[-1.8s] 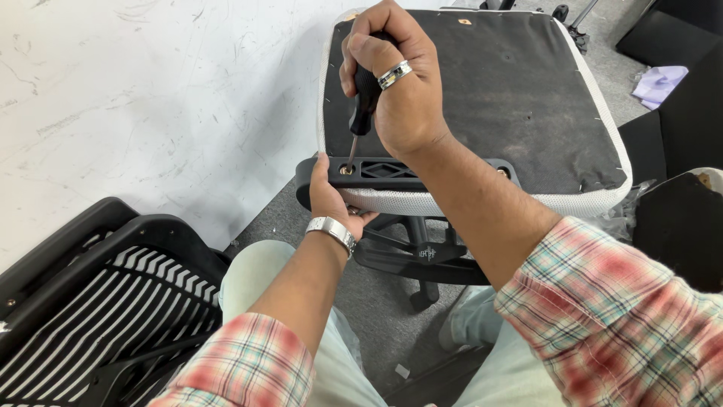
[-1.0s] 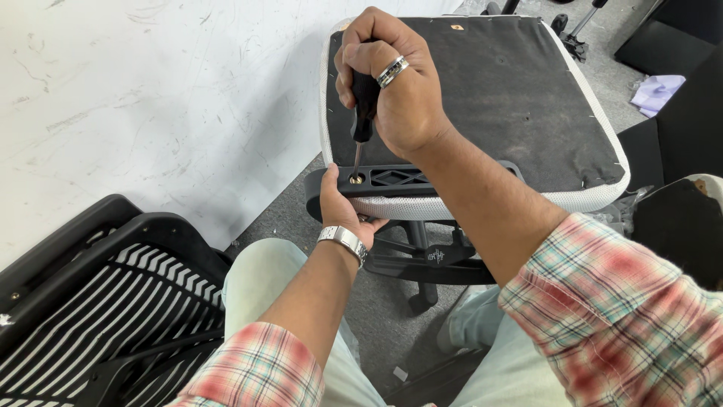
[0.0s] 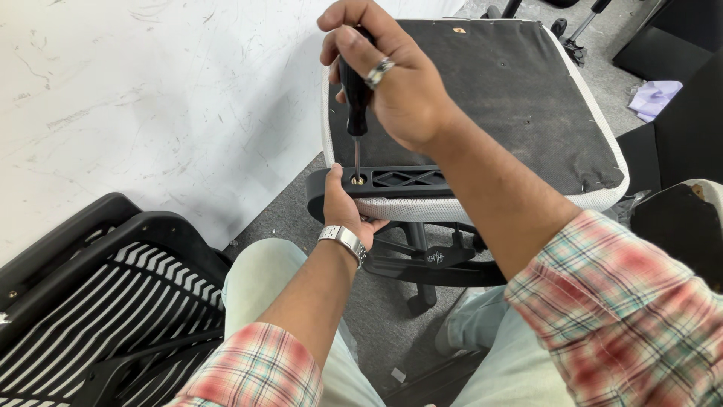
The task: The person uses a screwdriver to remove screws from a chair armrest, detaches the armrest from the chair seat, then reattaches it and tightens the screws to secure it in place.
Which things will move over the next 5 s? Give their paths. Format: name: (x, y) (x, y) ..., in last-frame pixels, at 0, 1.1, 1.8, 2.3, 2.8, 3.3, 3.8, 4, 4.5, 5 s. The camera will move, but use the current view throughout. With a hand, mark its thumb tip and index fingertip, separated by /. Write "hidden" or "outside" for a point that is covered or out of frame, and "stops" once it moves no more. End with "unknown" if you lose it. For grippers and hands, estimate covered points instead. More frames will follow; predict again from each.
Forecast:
right hand: (345, 34)/(323, 31) (335, 87)/(329, 41) (350, 85)/(324, 31) (338, 80)/(357, 39) (336, 86)/(319, 56) (349, 61)/(373, 44) (343, 44)/(363, 59) (340, 41)/(352, 62) (333, 25)/(321, 44) (344, 17)/(366, 51)

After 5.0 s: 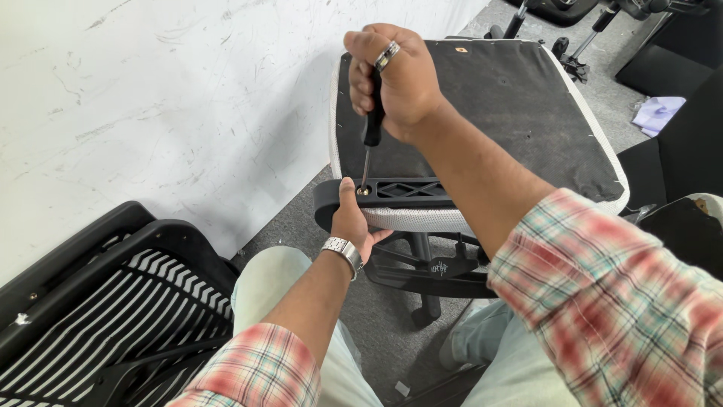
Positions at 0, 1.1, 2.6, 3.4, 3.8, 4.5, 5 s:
black-handled screwdriver: (373, 124) (365, 133) (372, 127) (372, 136) (368, 122) (361, 142) (369, 137)
black plastic loop armrest: (412, 191) (413, 194) (415, 193) (400, 194) (457, 193) (394, 193) (407, 191)
right hand: (353, 39)/(373, 70) (336, 71)/(358, 88) (353, 47)/(370, 74) (371, 29)/(370, 63) (348, 33)/(345, 69) (335, 52)/(347, 91) (347, 58)/(365, 86)

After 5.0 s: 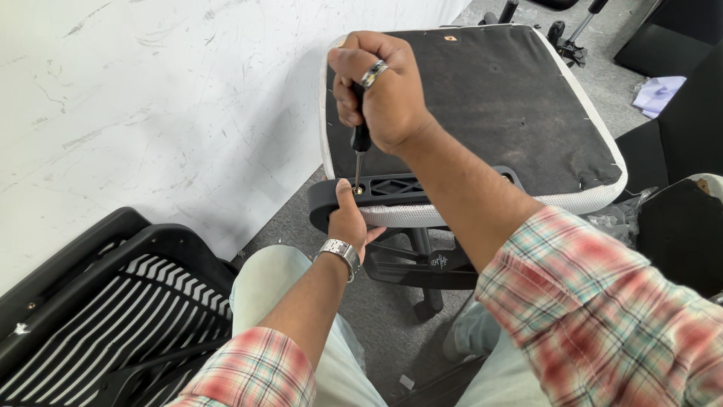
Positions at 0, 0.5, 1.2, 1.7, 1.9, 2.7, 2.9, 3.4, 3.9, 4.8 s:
black-handled screwdriver: (361, 133) (372, 133) (358, 134) (368, 136) (373, 132) (443, 133) (498, 215) (516, 246) (519, 218) (588, 182)
chair seat with black underside and white mesh edge: (471, 120) (469, 117) (472, 115) (472, 114) (469, 112) (466, 114) (464, 106) (449, 100) (424, 92) (434, 109)
black plastic loop armrest: (404, 187) (411, 186) (409, 183) (398, 186) (406, 183) (420, 181) (418, 180) (466, 177) (492, 156) (550, 151)
left hand: (342, 180)/(355, 193) (348, 180)/(366, 194) (351, 177)/(366, 192) (351, 178)/(366, 193) (351, 179)/(368, 193) (350, 179)/(371, 194) (352, 180)/(375, 193) (389, 200)/(417, 212) (457, 203)/(477, 219) (345, 116)/(295, 95)
right hand: (335, 54)/(355, 82) (350, 63)/(372, 88) (324, 88)/(341, 113) (326, 16)/(361, 73) (329, 18)/(366, 69) (426, 29)/(441, 71) (417, 140)/(440, 166) (448, 180)/(480, 222) (460, 161)/(491, 188) (533, 162)/(546, 162)

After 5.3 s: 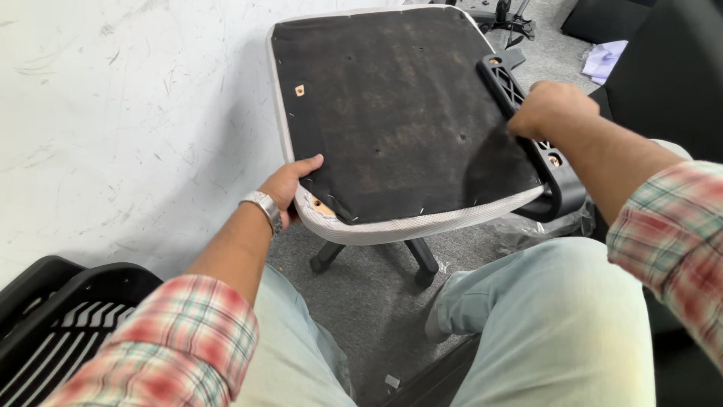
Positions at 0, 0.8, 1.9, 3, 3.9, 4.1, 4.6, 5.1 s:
black-handled screwdriver: (542, 153) (503, 300) (498, 287) (473, 300) (489, 274) (493, 264) (477, 261) (468, 316)
chair seat with black underside and white mesh edge: (401, 115) (419, 127) (417, 129) (410, 132) (370, 123) (365, 125) (358, 120) (356, 122)
black plastic loop armrest: (524, 118) (529, 74) (534, 82) (525, 91) (476, 54) (463, 51) (456, 44) (456, 44)
left hand: (321, 157)/(325, 182) (417, 210)/(408, 217) (378, 187)/(380, 211) (338, 172)/(334, 190) (329, 193)/(333, 206) (333, 199)/(334, 210) (328, 193)/(328, 204) (307, 186)/(292, 197)
right hand: (514, 130)/(535, 117) (435, 212)/(451, 240) (490, 214)/(500, 224) (477, 227)/(483, 227) (492, 196)/(490, 193) (506, 182)/(503, 193) (493, 184)/(492, 183) (467, 218)/(465, 235)

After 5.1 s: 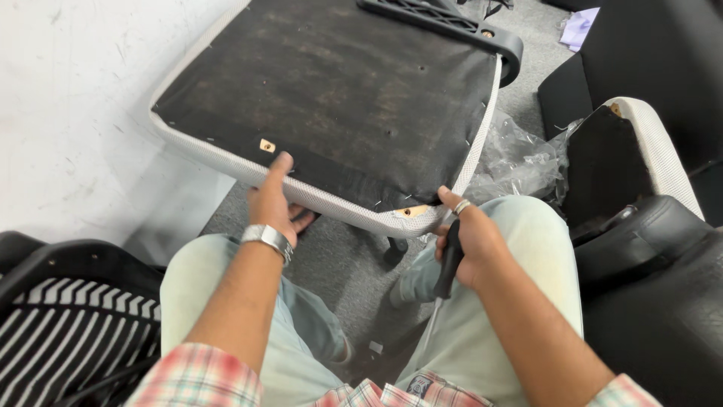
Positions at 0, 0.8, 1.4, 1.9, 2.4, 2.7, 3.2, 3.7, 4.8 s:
black-handled screwdriver: (444, 285) (443, 260) (443, 242) (424, 256) (364, 247) (315, 262) (232, 312) (167, 345) (186, 356)
chair seat with black underside and white mesh edge: (337, 99) (346, 99) (354, 92) (359, 87) (374, 94) stops
black plastic loop armrest: (435, 18) (430, 15) (394, 2) outside (375, 6) stops
black plastic loop armrest: hidden hidden (80, 404) (80, 404) (80, 404) (80, 404) (80, 404) (80, 404) outside
left hand: (286, 159)/(272, 173) (282, 159)/(286, 170) (319, 156)/(324, 168) (318, 159)/(292, 196) (298, 193)/(305, 199) (244, 205)/(260, 209) (124, 289)/(147, 287) (66, 346)/(90, 339) outside
right hand: (444, 191)/(442, 209) (483, 180)/(473, 197) (482, 165)/(487, 181) (443, 175)/(435, 190) (353, 155)/(350, 165) (255, 185)/(263, 196) (100, 292)/(135, 299) (25, 353)/(70, 356) (75, 354)/(110, 352)

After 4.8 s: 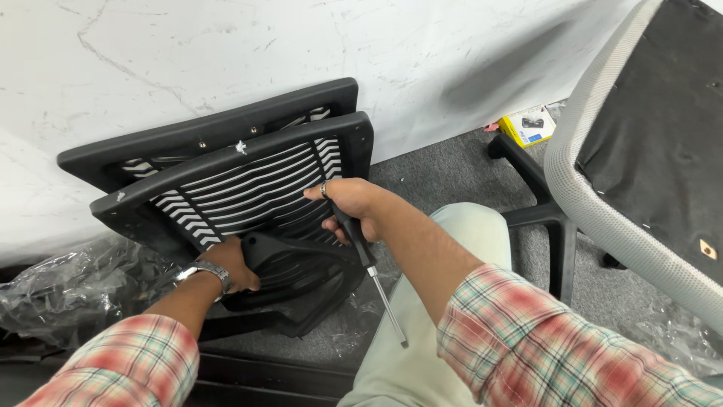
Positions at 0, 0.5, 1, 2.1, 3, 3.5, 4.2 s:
black-handled screwdriver: (366, 258) (397, 250) (472, 229) (715, 370) outside outside outside
black plastic loop armrest: (282, 280) (295, 239) (357, 204) (672, 200) (709, 290) (694, 270) (690, 271)
left hand: (257, 287)/(233, 246) (308, 240)/(290, 214) (373, 177)/(360, 151) (546, 132)/(592, 4) (608, 239)/(629, 161) (532, 201)/(544, 151) (650, 263)/(688, 212)
right hand: (306, 193)/(320, 208) (339, 183)/(345, 199) (435, 100)/(425, 148) (722, 176)/(659, 143) outside outside (677, 310)/outside

